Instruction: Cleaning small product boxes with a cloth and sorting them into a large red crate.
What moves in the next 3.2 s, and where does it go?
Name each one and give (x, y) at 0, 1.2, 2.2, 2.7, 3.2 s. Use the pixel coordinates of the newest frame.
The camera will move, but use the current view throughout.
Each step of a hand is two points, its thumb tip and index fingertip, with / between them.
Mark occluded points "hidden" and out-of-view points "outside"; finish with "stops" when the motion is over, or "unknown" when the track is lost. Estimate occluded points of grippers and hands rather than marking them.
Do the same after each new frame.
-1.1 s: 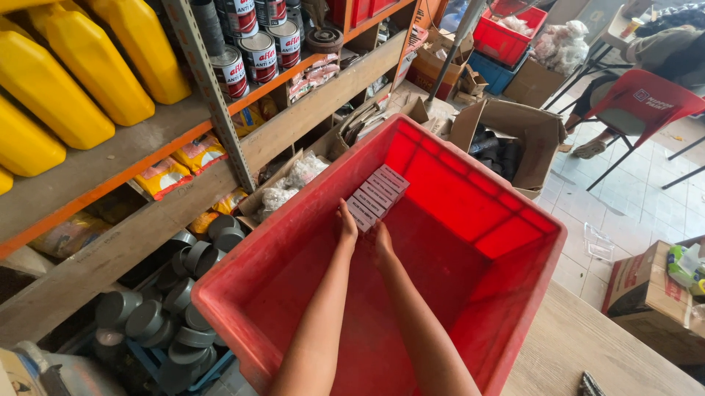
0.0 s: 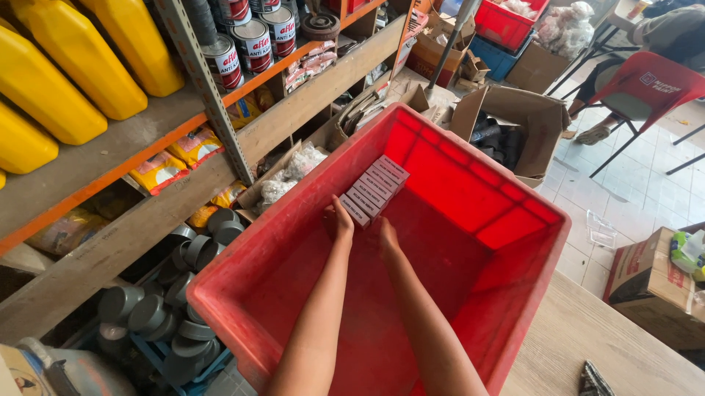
small white product box: (354, 210) (365, 221) stops
left hand: (331, 194)/(334, 205) outside outside outside outside
right hand: (380, 213)/(381, 218) outside outside outside outside

